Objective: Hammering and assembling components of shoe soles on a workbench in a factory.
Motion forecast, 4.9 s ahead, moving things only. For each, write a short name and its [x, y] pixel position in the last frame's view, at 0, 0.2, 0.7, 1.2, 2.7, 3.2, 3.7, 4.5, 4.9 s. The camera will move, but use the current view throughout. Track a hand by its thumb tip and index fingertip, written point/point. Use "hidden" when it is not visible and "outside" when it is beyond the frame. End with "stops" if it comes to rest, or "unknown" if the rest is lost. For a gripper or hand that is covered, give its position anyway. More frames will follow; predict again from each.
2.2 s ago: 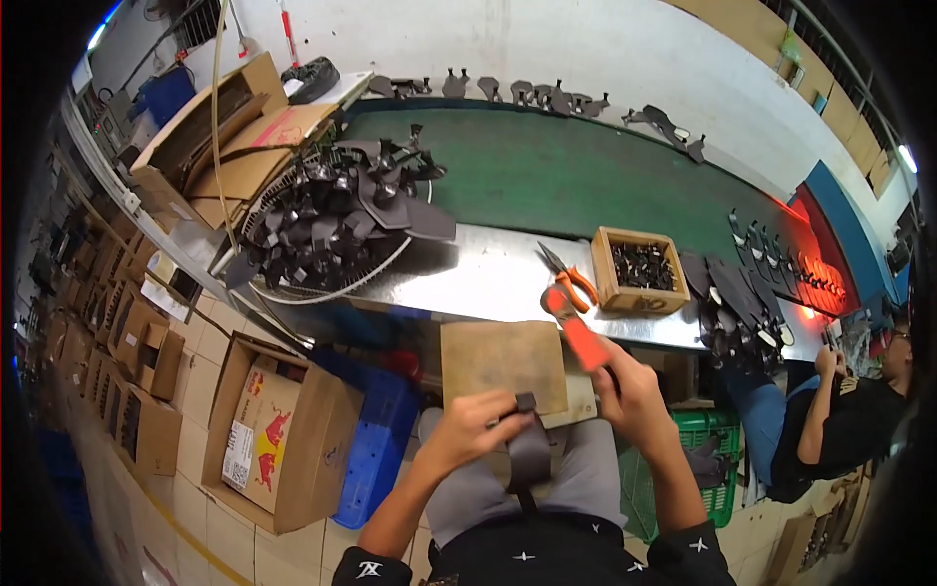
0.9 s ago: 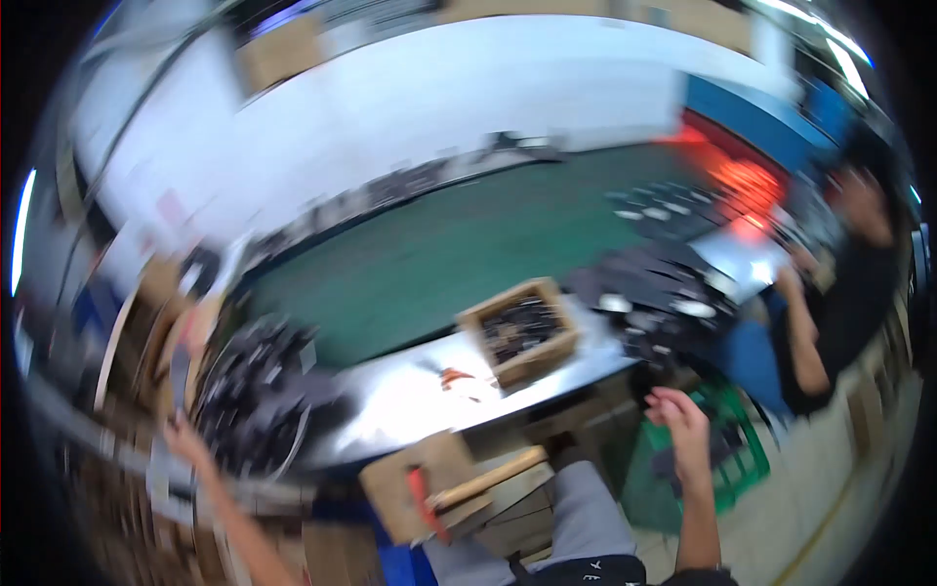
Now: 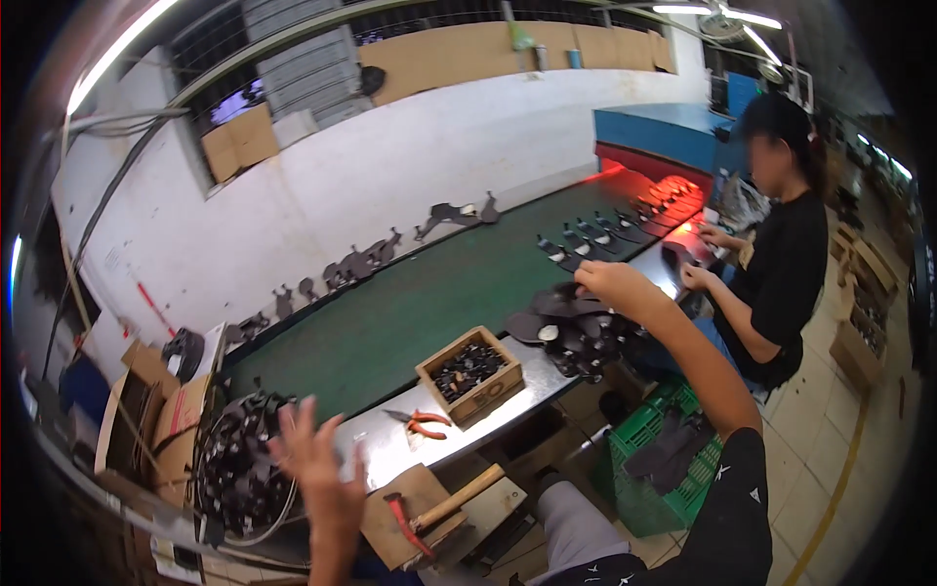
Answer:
red-headed hammer with wooden handle: [435, 514] [435, 514] [435, 514] [429, 519] [589, 439] [587, 432] [547, 426] [496, 507] [460, 452]
dark heeled shoe sole: [574, 303] [515, 360] [473, 408] [316, 502] [403, 508] [403, 508] [403, 508] [403, 508] [413, 509]
small black heel tip: hidden hidden hidden hidden hidden [445, 365] [483, 484] [455, 569] [430, 502]
left hand: [352, 451]/[332, 421] [452, 425]/[401, 373] [427, 468]/[392, 447] [285, 497]/[262, 491] [444, 390]/[441, 386] [444, 371]/[441, 363] [463, 498]/[478, 491] [457, 573]/[435, 557] [384, 470]/[360, 457]
right hand: [587, 293]/[582, 288] [469, 311]/[472, 301] [461, 424]/[490, 391] [440, 517]/[439, 478] [563, 458]/[559, 461] [558, 454]/[554, 458] [509, 480]/[492, 461] [462, 567]/[456, 553] [444, 509]/[447, 502]

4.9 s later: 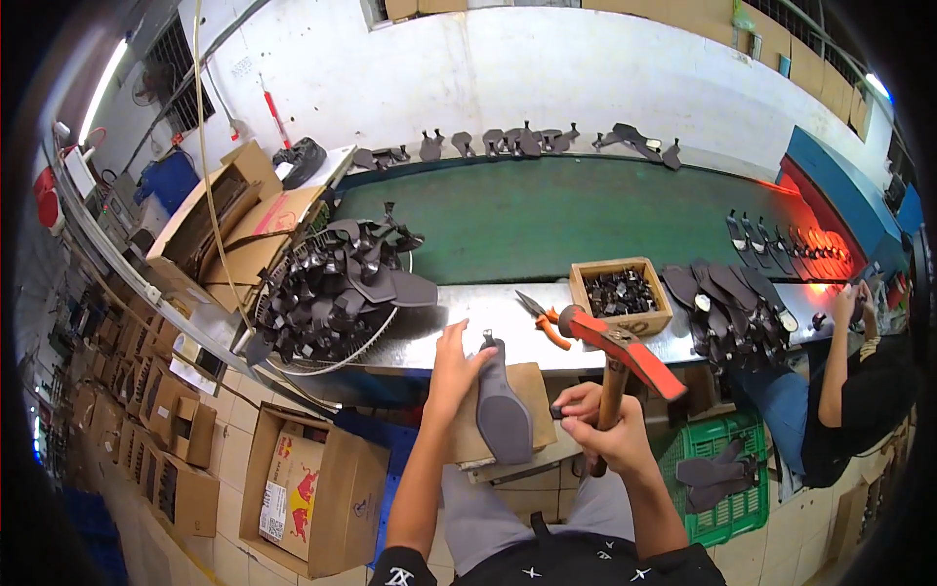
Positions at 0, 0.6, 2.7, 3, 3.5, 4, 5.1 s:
red-headed hammer with wooden handle: [616, 374] [513, 369] [525, 407] [525, 432] stops
dark heeled shoe sole: [499, 404] [525, 455] [525, 532] [538, 563] [586, 582] [594, 576] [274, 256]
small black heel tip: [556, 412] [502, 391] [525, 478] [550, 504] [605, 527] [617, 524] hidden
left hand: [495, 352]/[475, 328] [503, 403]/[499, 387] [523, 501]/[527, 484] [549, 529]/[562, 528] [603, 548]/[615, 553] [617, 540]/[622, 558] [274, 251]/[249, 250]
right hand: [567, 425]/[573, 419] [512, 395]/[509, 381] [553, 430]/[543, 400] [562, 484]/[528, 483] [633, 514]/[585, 535] [646, 510]/[598, 531] [749, 301]/[758, 301]

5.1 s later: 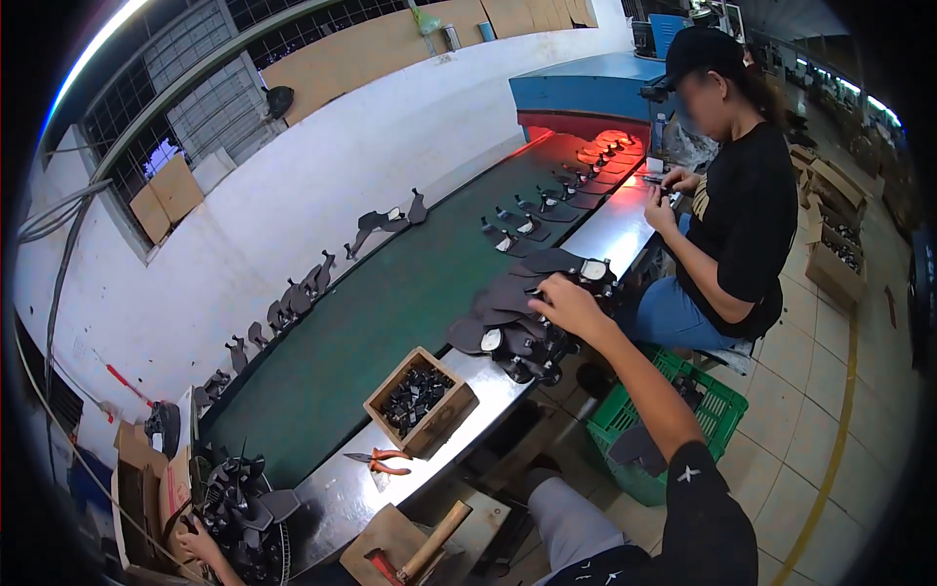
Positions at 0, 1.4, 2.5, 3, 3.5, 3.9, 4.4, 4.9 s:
red-headed hammer with wooden handle: [417, 564] [564, 488] [466, 531] [362, 503] [362, 538] [362, 547] [364, 532] [359, 543]
dark heeled shoe sole: [515, 297] [398, 573] [398, 573] [429, 569] [450, 576] [450, 578] [446, 576] [443, 582]
small black heel tip: hidden hidden [434, 562] [374, 528] [384, 544] [388, 541] [392, 537] [384, 551]
left hand: [187, 521]/[172, 530] [400, 417]/[398, 410] [432, 579]/[431, 570] [379, 531]/[372, 530] [396, 544]/[383, 538] [394, 544]/[381, 537] [398, 546]/[389, 534] [397, 556]/[385, 549]
right hand: [531, 298]/[544, 286] [551, 501]/[549, 505] [443, 569]/[440, 558] [384, 528]/[381, 522] [391, 538]/[382, 533] [391, 542]/[376, 539] [398, 543]/[394, 526] [389, 558]/[370, 542]

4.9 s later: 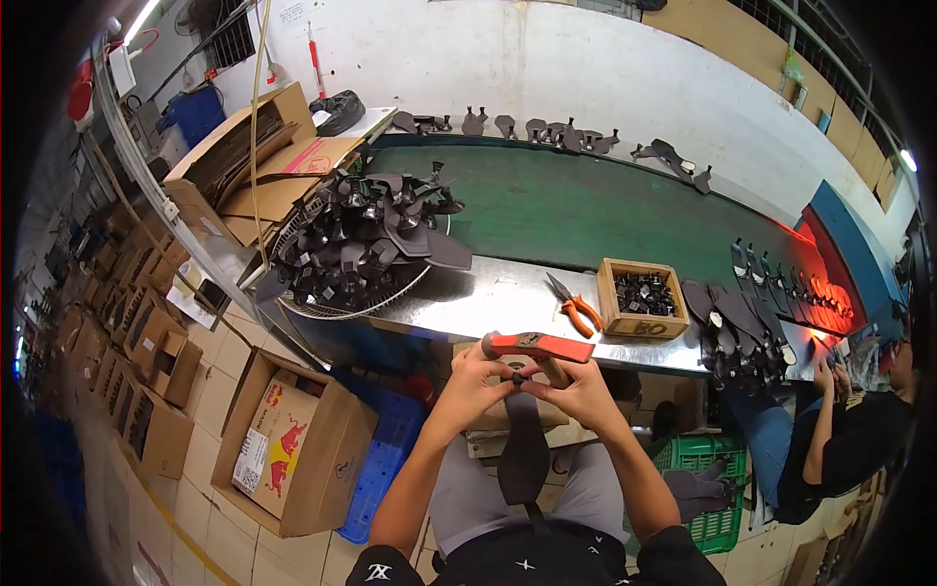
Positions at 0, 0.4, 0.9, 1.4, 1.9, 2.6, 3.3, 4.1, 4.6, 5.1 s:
red-headed hammer with wooden handle: [542, 355] [535, 345] [527, 368] [575, 354] [593, 382] [595, 417] [541, 365] [547, 385] [568, 387] [549, 378]
dark heeled shoe sole: [524, 447] [524, 445] [524, 447] [524, 445] [524, 439] [525, 426] [523, 449] [523, 450] [519, 447] [527, 499]
small black heel tip: [518, 378] [516, 370] [514, 374] [523, 373] [518, 371] [541, 450] [522, 374] [519, 378] [517, 381] [527, 440]
left hand: [514, 391]/[509, 376] [523, 386]/[512, 369] [520, 380]/[515, 364] [523, 383]/[523, 369] [524, 385]/[521, 374] [543, 470]/[532, 452] [523, 386]/[520, 371] [519, 386]/[522, 372] [521, 402]/[493, 343] [530, 454]/[537, 445]
right hand: [528, 388]/[528, 360] [526, 372]/[526, 359] [533, 384]/[528, 367] [563, 395]/[565, 369] [573, 413]/[575, 386] [555, 459]/[551, 435] [535, 381]/[540, 371] [556, 415]/[558, 393] [565, 421]/[567, 399] [562, 402]/[565, 365]

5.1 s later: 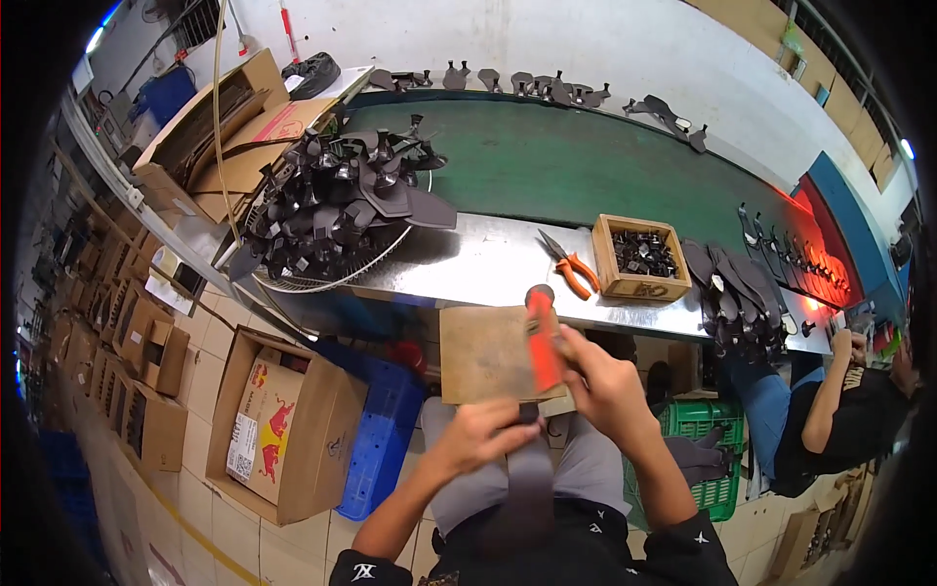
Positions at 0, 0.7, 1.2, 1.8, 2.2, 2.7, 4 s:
red-headed hammer with wooden handle: [549, 344] [534, 379] [534, 379] [534, 379] [534, 379] [608, 412] [711, 393]
dark heeled shoe sole: [529, 481] [519, 513] [256, 125] [237, 153] hidden hidden hidden
dark heeled shoe sole: hidden hidden hidden [764, 272] [661, 297] [505, 378] [503, 374]
small black heel tip: [527, 413] [521, 441] hidden hidden hidden hidden hidden
left hand: [530, 429]/[538, 418] [531, 463]/[546, 454] [207, 162]/[196, 173] [223, 177]/[203, 182] [614, 332]/[600, 269] [490, 319]/[469, 302] [624, 263]/[616, 253]
right hand: [564, 371]/[567, 331] [580, 457]/[561, 431] [683, 395]/[670, 397] [770, 276]/[766, 288] [731, 337]/[667, 269] [625, 432]/[632, 423] [683, 389]/[682, 377]

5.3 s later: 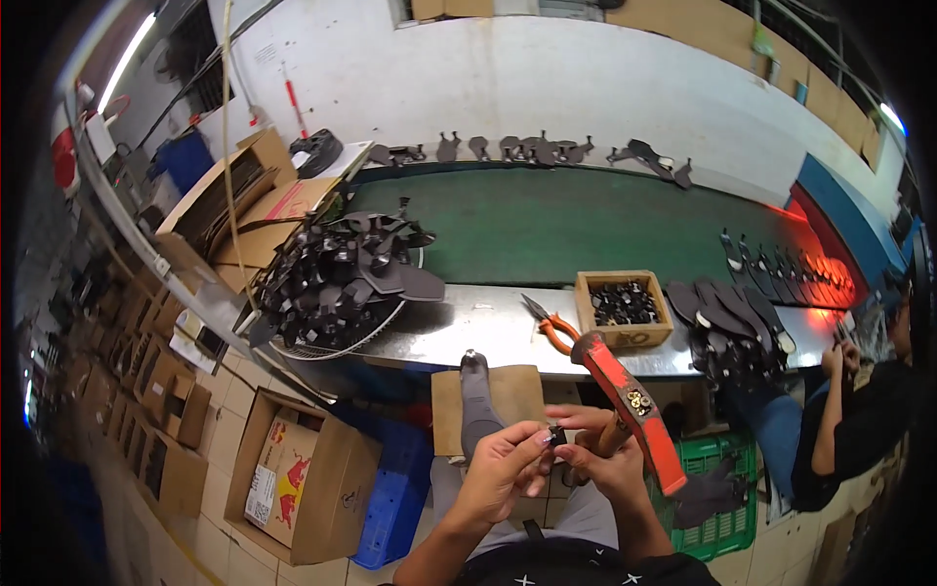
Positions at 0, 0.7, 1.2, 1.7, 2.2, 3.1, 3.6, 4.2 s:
red-headed hammer with wooden handle: [627, 418] [507, 356] [486, 380] [490, 375] [509, 392] [512, 400] [477, 442] [477, 442]
dark heeled shoe sole: [477, 410] [513, 454] [516, 459] [515, 458] [514, 457] [522, 529] outside [478, 463]
small black heel tip: [556, 435] [494, 384] [493, 387] [491, 390] [490, 392] [513, 470] [565, 545] hidden
left hand: [536, 431]/[553, 434] [491, 393]/[486, 379] [491, 400]/[487, 380] [493, 396]/[488, 380] [493, 401]/[490, 380] [517, 488]/[528, 480] [553, 567]/[581, 567] [423, 395]/[422, 403]
right hand: [556, 451]/[565, 426] [502, 388]/[505, 376] [503, 391]/[500, 379] [510, 395]/[506, 376] [527, 427]/[525, 407] [538, 424]/[534, 393] [572, 552]/[551, 539] [582, 435]/[569, 396]

